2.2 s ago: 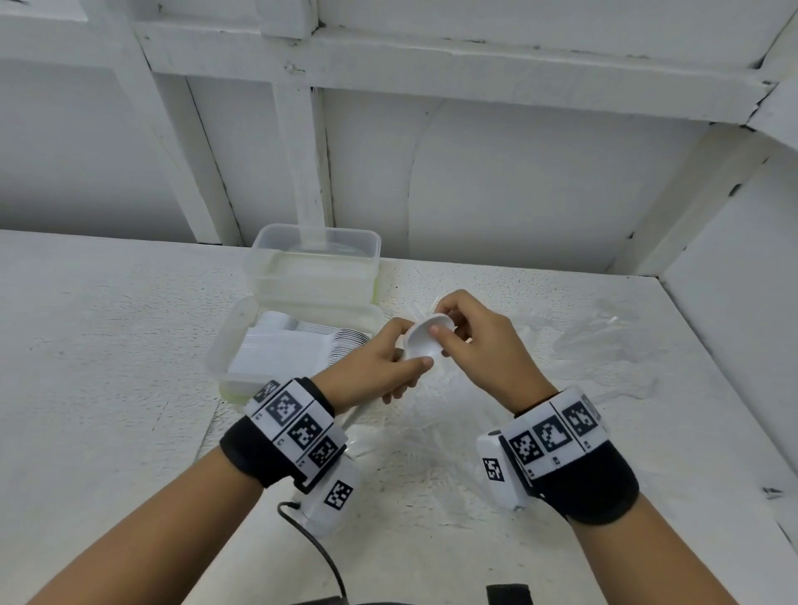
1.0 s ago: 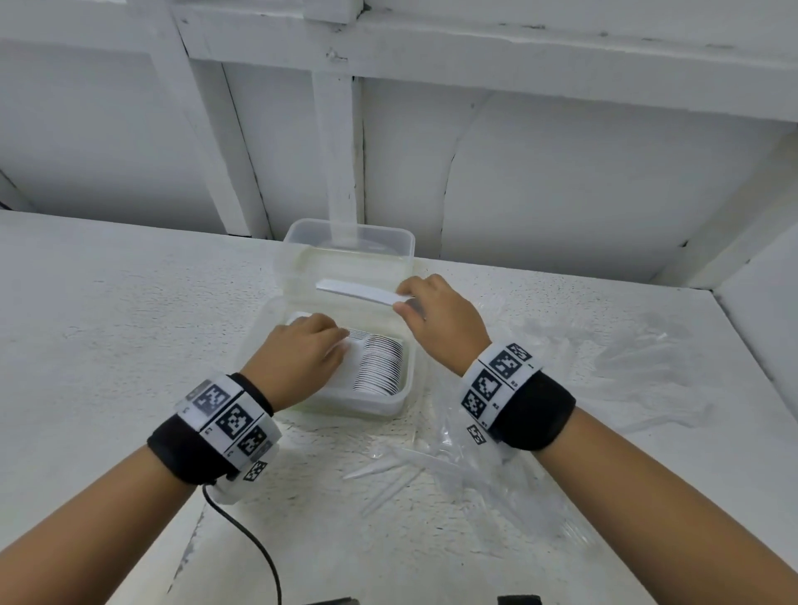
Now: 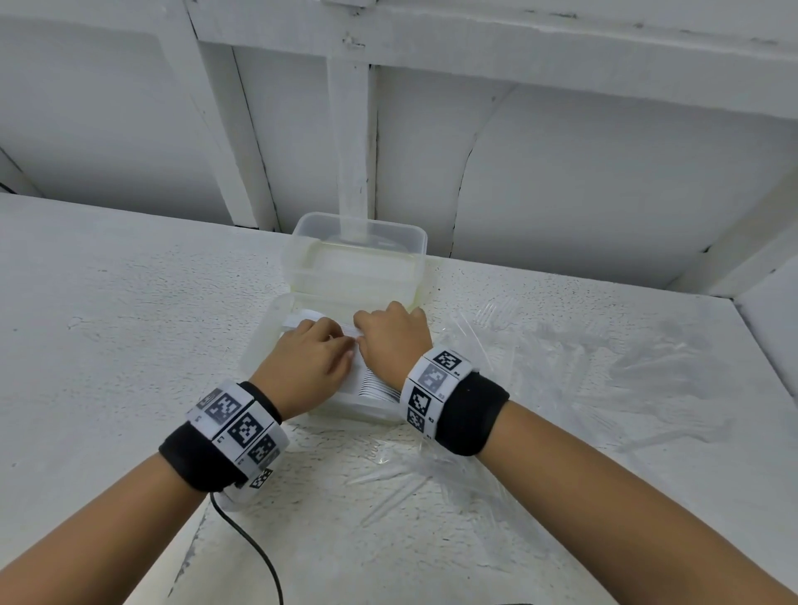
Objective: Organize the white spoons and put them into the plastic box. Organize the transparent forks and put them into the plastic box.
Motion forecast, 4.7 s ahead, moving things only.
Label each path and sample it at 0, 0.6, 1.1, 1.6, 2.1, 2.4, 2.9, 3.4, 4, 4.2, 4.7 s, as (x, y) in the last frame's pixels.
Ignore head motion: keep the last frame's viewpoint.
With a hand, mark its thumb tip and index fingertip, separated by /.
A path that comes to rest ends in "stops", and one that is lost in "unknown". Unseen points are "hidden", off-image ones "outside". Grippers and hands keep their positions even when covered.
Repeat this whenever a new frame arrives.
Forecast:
bunch of transparent plastic forks: hidden hidden hidden hidden hidden hidden (344, 501) (356, 462) (432, 439) (456, 432) (406, 411)
bunch of transparent plastic forks: hidden hidden hidden hidden hidden hidden hidden (494, 419) (582, 497) (572, 473) (566, 469)
left hand: (347, 356)/(345, 364) (279, 325)/(268, 297) (279, 327)/(269, 300) (384, 411)/(385, 398) (442, 476)/(452, 457) (405, 499)/(423, 502) (348, 511)/(353, 484) (345, 487)/(349, 492) (464, 457)/(443, 452) (468, 427)/(439, 442) (408, 394)/(417, 433)
right hand: (363, 328)/(358, 322) (368, 329)/(370, 330) (368, 331)/(367, 331) (483, 379)/(465, 358) (555, 495)/(537, 479) (547, 485)/(527, 471) (444, 458)/(433, 452) (493, 438)/(485, 430) (572, 460)/(573, 446) (554, 460)/(557, 444) (483, 480)/(483, 492)

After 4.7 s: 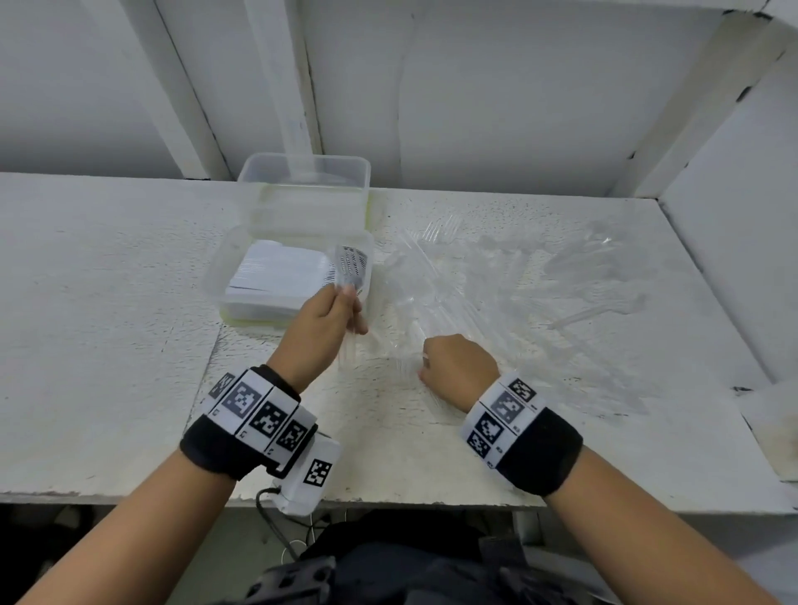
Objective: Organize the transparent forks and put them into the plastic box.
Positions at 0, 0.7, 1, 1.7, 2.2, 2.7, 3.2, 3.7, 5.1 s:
bunch of transparent plastic forks: (348, 293) (402, 356) (397, 339) (332, 232) (398, 200) (381, 193) (362, 205) (371, 226) (438, 238)
bunch of transparent plastic forks: (491, 330) (484, 327) (497, 341) (434, 405) (549, 245) (470, 202) (449, 209) (428, 227) hidden
left hand: (349, 280)/(360, 310) (404, 378)/(396, 354) (404, 342)/(395, 335) (358, 270)/(341, 290) (424, 224)/(385, 243) (413, 201)/(402, 228) (387, 236)/(372, 257) (394, 231)/(375, 260) (411, 259)/(422, 258)
right hand: (431, 360)/(433, 370) (480, 329)/(502, 355) (483, 341)/(504, 374) (429, 412)/(419, 408) (513, 248)/(523, 266) (449, 207)/(444, 212) (425, 219)/(425, 246) (399, 267)/(401, 268) (431, 218)/(443, 235)

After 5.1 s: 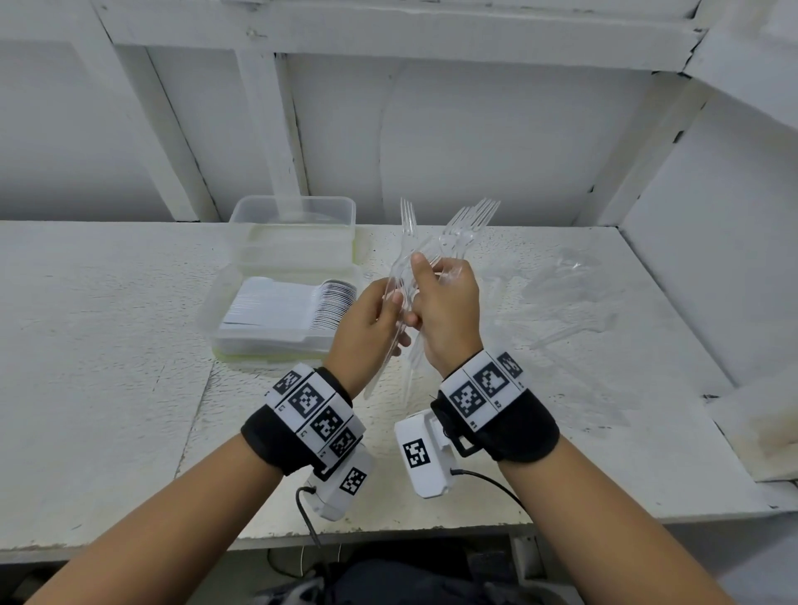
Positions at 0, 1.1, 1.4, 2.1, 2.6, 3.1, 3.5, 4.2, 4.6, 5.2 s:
bunch of transparent plastic forks: (424, 268) (430, 276) (432, 294) (446, 281) (438, 288) (420, 298) (397, 306) (385, 298) (359, 270) (331, 165)
left hand: (400, 289)/(410, 287) (405, 301)/(417, 311) (400, 298)/(417, 311) (406, 311)/(418, 312) (427, 316)/(436, 336) (427, 314)/(439, 324) (411, 292)/(430, 293) (391, 278)/(410, 286) (366, 252)/(381, 252) (274, 194)/(276, 207)
right hand: (416, 251)/(428, 265) (403, 260)/(429, 265) (421, 251)/(437, 260) (435, 240)/(453, 245) (425, 240)/(440, 240) (440, 235)/(441, 232) (414, 288)/(404, 278) (401, 278)/(387, 258) (381, 290)/(386, 265) (357, 169)/(359, 168)

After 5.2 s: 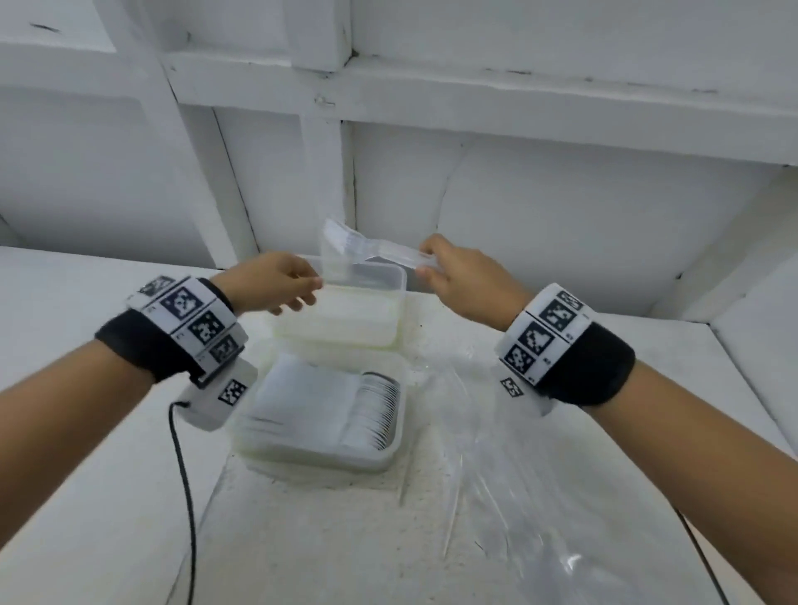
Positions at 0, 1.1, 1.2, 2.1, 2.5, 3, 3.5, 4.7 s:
bunch of transparent plastic forks: (389, 252) (324, 316) (322, 318) hidden hidden hidden hidden hidden
bunch of transparent plastic forks: hidden hidden hidden hidden hidden hidden (408, 487) (438, 456)
left hand: (321, 278)/(322, 289) (275, 283)/(275, 288) (275, 284)/(275, 288) (443, 392)/(447, 390) (480, 487)/(466, 444) (440, 488)/(447, 491) (394, 508)/(384, 524) (445, 478)/(442, 492)
right hand: (419, 262)/(420, 255) (336, 307)/(332, 308) (329, 315)/(333, 322) (479, 406)/(460, 392) (542, 516)/(520, 494) (541, 503)/(522, 486) (500, 486)/(517, 485) (596, 511)/(602, 501)

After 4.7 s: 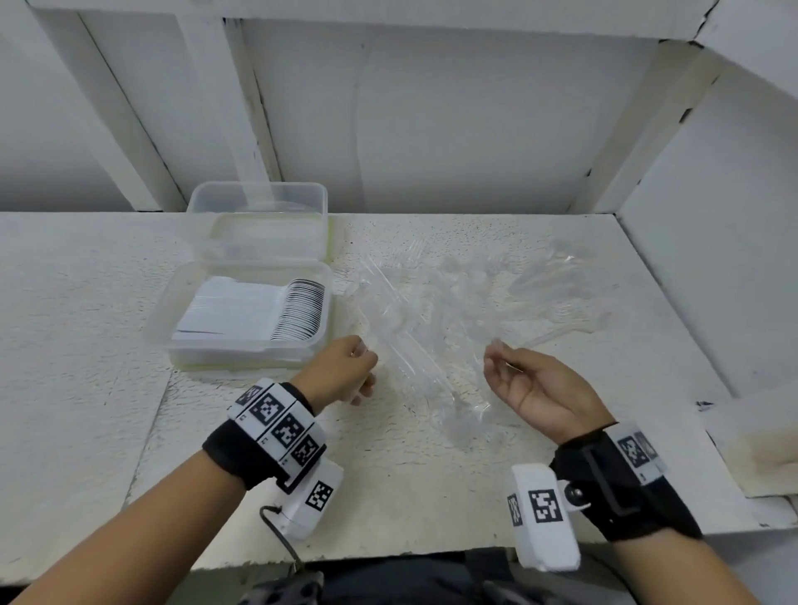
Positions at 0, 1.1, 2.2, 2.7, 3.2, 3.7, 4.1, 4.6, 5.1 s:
bunch of transparent plastic forks: (362, 337) (346, 346) (426, 364) (440, 375) (411, 340) (345, 262) (346, 261) (344, 262) (361, 275)
bunch of transparent plastic forks: (489, 343) (433, 335) (557, 347) (554, 364) (535, 363) (512, 376) (564, 249) (445, 318) (434, 300)
left hand: (371, 356)/(367, 364) (351, 362)/(352, 375) (449, 382)/(424, 375) (459, 404)/(433, 393) (416, 356)/(406, 363) (351, 283)/(336, 309) (355, 276)/(353, 298) (357, 280)/(357, 304) (373, 291)/(375, 311)
right hand: (486, 348)/(494, 343) (420, 348)/(430, 349) (542, 377)/(525, 350) (537, 363)/(544, 379) (539, 383)/(531, 386) (514, 380)/(528, 387) (549, 293)/(534, 298) (431, 348)/(426, 350) (422, 335)/(403, 336)

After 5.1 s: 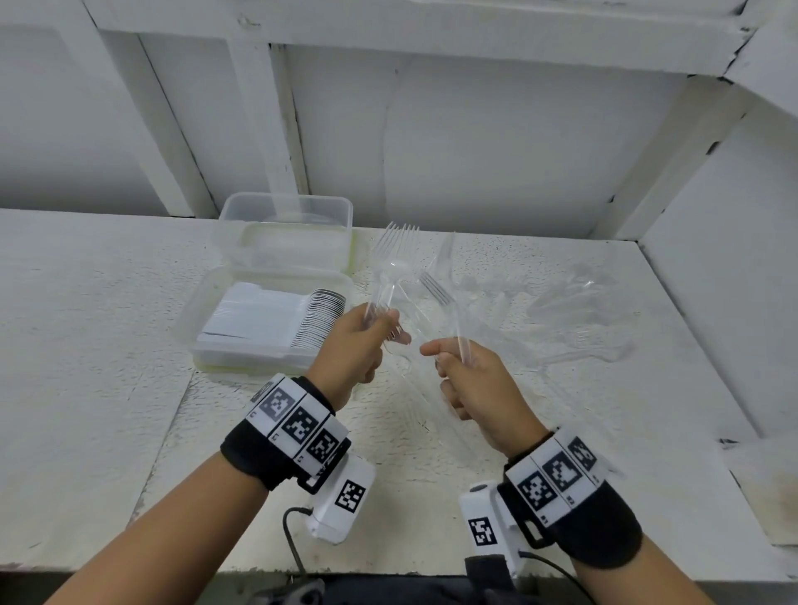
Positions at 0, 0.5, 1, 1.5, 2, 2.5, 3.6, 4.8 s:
bunch of transparent plastic forks: (384, 289) (396, 292) (416, 322) (415, 323) (414, 342) (413, 346) (415, 355) (380, 330)
bunch of transparent plastic forks: (454, 318) (447, 308) (495, 279) (487, 278) (481, 284) (474, 284) (488, 280) (462, 286)
left hand: (394, 305)/(395, 325) (417, 315)/(402, 333) (407, 314)/(423, 349) (411, 319)/(434, 351) (428, 334)/(444, 358) (426, 318)/(437, 359) (423, 326)/(443, 359) (394, 315)/(409, 324)
right hand: (440, 352)/(421, 352) (406, 335)/(414, 343) (461, 274)/(460, 284) (455, 273)/(453, 280) (443, 282)/(443, 288) (441, 286)/(439, 291) (450, 284)/(454, 299) (449, 319)/(442, 284)

